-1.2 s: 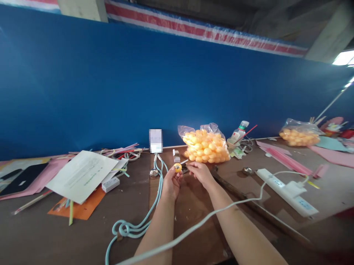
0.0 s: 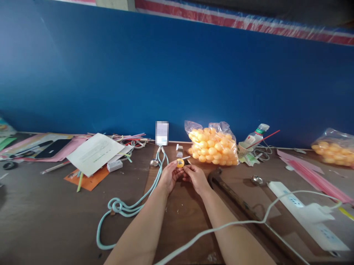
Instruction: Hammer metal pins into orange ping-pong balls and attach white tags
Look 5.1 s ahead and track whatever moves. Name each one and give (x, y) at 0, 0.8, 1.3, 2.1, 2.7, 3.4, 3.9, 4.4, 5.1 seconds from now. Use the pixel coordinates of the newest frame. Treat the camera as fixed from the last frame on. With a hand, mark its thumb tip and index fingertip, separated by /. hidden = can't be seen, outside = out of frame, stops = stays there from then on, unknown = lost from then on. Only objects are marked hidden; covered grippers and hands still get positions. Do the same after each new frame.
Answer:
left hand: (177, 162)/(178, 161) (179, 163)/(180, 161) (179, 162)/(180, 162) (183, 164)/(185, 162) stops
right hand: (183, 166)/(183, 168) (188, 166)/(188, 162) (188, 165)/(189, 163) (187, 166)/(187, 165) stops

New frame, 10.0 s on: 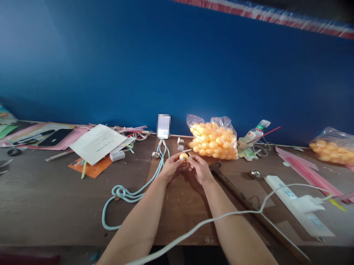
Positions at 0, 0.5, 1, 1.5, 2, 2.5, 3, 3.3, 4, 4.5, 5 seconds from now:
left hand: (185, 158)/(187, 154) (185, 158)/(186, 154) (186, 159)/(187, 154) (186, 159)/(187, 155) (186, 159)/(187, 155) (186, 159)/(187, 155) (186, 159)/(187, 156) (186, 159)/(187, 156) (184, 158)/(186, 154) (186, 160)/(187, 155) (179, 155)/(179, 150)
right hand: (189, 158)/(189, 160) (189, 158)/(189, 161) (189, 158)/(190, 161) (189, 158)/(190, 160) (189, 158)/(190, 161) (189, 158)/(189, 161) (189, 158)/(189, 161) (188, 159)/(189, 161) (191, 156)/(189, 160) (187, 159)/(189, 162) (205, 156)/(207, 157)

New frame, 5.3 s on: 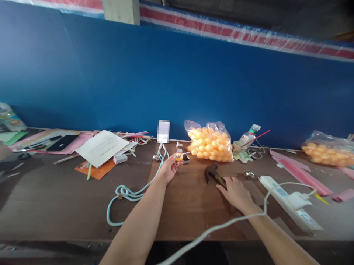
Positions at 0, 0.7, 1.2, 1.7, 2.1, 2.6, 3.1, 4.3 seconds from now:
claw hammer: (224, 183) (202, 175) (201, 177) (202, 176) (219, 180) (221, 180) (235, 195) (235, 195)
right hand: (220, 184)/(224, 182) (198, 172)/(198, 178) (198, 173)/(197, 178) (201, 174)/(201, 180) (218, 180)/(218, 179) (214, 175)/(215, 169) (184, 158)/(184, 160) (185, 155)/(186, 157)

